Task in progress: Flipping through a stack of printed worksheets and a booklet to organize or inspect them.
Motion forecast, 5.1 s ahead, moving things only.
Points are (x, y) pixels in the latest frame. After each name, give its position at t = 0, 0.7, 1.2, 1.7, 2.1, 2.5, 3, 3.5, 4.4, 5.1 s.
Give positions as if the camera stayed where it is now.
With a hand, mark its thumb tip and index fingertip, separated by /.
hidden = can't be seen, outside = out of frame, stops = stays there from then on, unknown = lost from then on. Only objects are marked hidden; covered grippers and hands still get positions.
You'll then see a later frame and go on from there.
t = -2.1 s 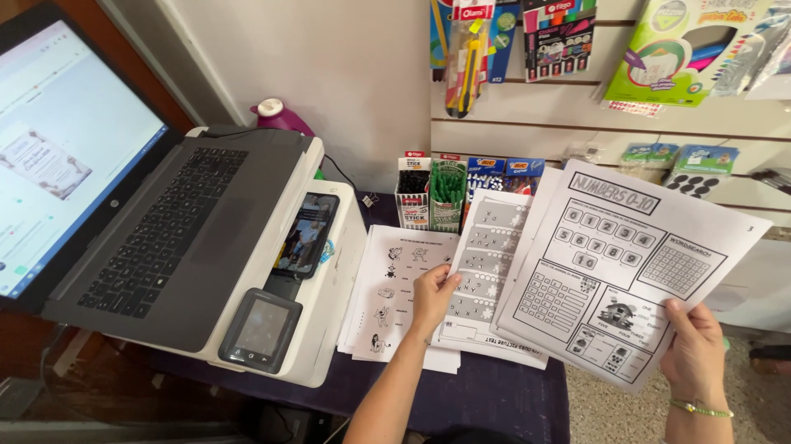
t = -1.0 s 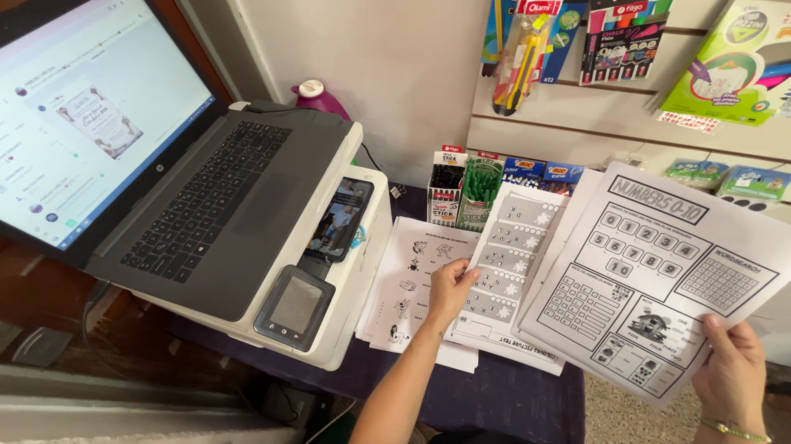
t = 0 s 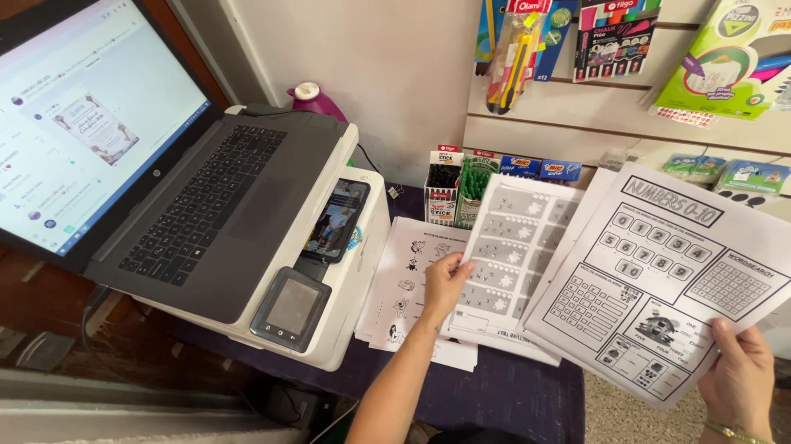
colours picture test worksheet: (509, 261) (466, 277) (418, 308) (444, 310) (436, 307) (420, 296) (418, 291) (425, 286) stops
Numbers 0-10 worksheet: (661, 284) (695, 292) (709, 299) (695, 300) (691, 298) (690, 297) (678, 293) (623, 294) (600, 292) (595, 290)
left hand: (474, 267)/(477, 262) (464, 221)/(463, 231) (475, 314)/(485, 308) (484, 339)/(465, 297) (459, 342)/(445, 292) (444, 341)/(452, 308) (444, 372)/(457, 322) (506, 316)/(500, 286) (519, 301)/(512, 285) (509, 292)/(507, 297)
right hand: (717, 321)/(719, 312) (755, 339)/(759, 334) (762, 346)/(768, 335) (748, 344)/(752, 337) (744, 340)/(746, 335) (741, 341)/(744, 334) (730, 337)/(733, 326) (674, 326)/(669, 314) (647, 319)/(645, 299) (654, 321)/(650, 305)

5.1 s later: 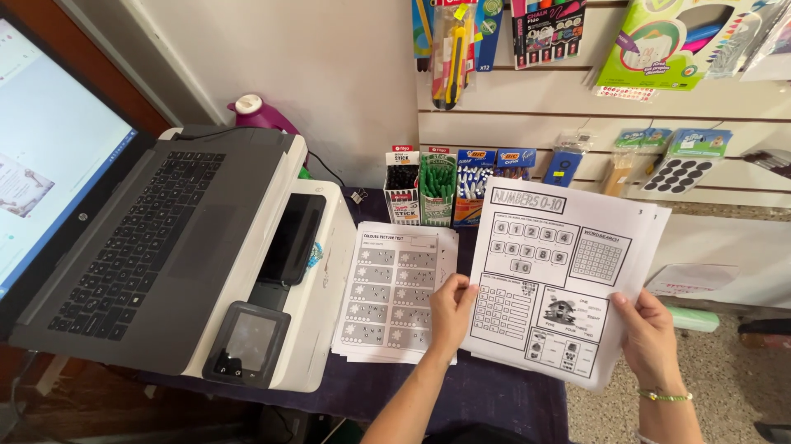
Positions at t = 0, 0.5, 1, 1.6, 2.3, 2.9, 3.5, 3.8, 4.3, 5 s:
Numbers 0-10 worksheet: (556, 277) (428, 290) (400, 293) (401, 295) (401, 295) (401, 295) (401, 295) (401, 295) (401, 295) hidden
Numbers 10-15 worksheet: hidden hidden hidden hidden hidden (497, 282) (403, 295) (405, 305) (403, 306) (394, 294)
Numbers 1-9 worksheet: hidden (607, 270) (592, 273) (590, 282) (584, 286) (627, 275) (679, 280) (677, 281) (661, 273) (616, 278)
left hand: (477, 287)/(475, 292) (379, 292)/(379, 285) (360, 304)/(362, 293) (496, 286)/(501, 272) (504, 300)/(492, 289) (455, 275)/(454, 264) (453, 287)/(453, 287) (453, 296)/(453, 304) (467, 332)/(483, 322) (419, 365)/(424, 327)
right hand: (618, 297)/(614, 282) (669, 300)/(673, 285) (656, 300)/(657, 282) (640, 298)/(636, 282) (634, 303)/(630, 287) (680, 302)/(682, 285) (719, 312)/(726, 294) (712, 315)/(717, 292) (707, 310)/(712, 293) (684, 300)/(686, 281)

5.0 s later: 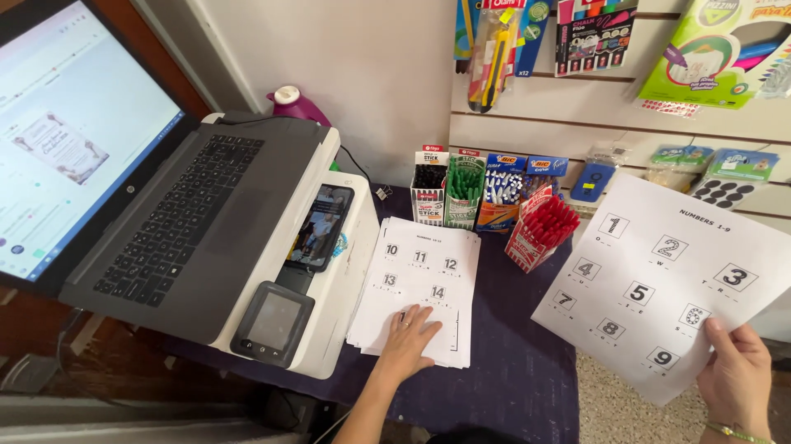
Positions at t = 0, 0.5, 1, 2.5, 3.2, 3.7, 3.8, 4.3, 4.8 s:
Numbers 1-9 worksheet: (648, 286) (622, 293) (651, 297) (432, 290) (465, 305) (465, 305) (465, 305) hidden hidden
English booklet cover sheet: hidden hidden hidden (629, 297) (624, 267) (501, 279) (492, 276) (431, 299) (417, 289)
left hand: (431, 363)/(439, 326) (494, 315)/(490, 290) (532, 303)/(521, 297) (383, 295)/(381, 284) (520, 309)/(516, 284) (439, 247)/(481, 256) (443, 236)/(481, 237) (419, 311)/(430, 294) (395, 292)/(415, 277)
right hand: (711, 322)/(715, 303) (674, 317)/(674, 297) (671, 316)/(668, 302) (701, 322)/(701, 307) (661, 320)/(666, 298) (507, 328)/(534, 281) (512, 310)/(510, 303) (458, 291)/(477, 264) (457, 283)/(480, 285)

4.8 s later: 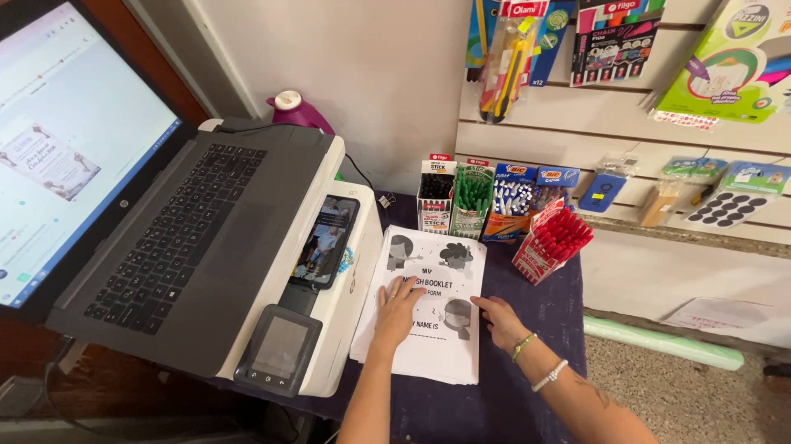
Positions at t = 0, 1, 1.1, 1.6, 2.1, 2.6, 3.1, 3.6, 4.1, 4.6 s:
English booklet cover sheet: (428, 303) (489, 287) (496, 286) (503, 299) (510, 294) (507, 295) (503, 295) (523, 292) (558, 327) (567, 319)
stack of printed worksheets: (424, 305) (490, 289) (498, 286) (505, 298) (513, 295) (509, 294) (504, 294) (525, 294) (561, 330) (607, 336)
left hand: (405, 307)/(425, 291) (442, 282)/(433, 262) (444, 281)/(437, 262) (460, 288)/(440, 261) (467, 274)/(438, 237) (461, 293)/(429, 260) (450, 300)/(443, 285) (459, 316)/(461, 308) (524, 333)/(527, 334) (574, 348)/(573, 335)
right hand: (469, 297)/(491, 298) (521, 310)/(524, 302) (528, 306)/(534, 300) (535, 306)/(558, 275) (542, 291)/(602, 246) (546, 304)/(578, 269) (534, 308)/(548, 293) (555, 315)/(555, 308) (580, 336)/(565, 321) (582, 331)/(564, 322)

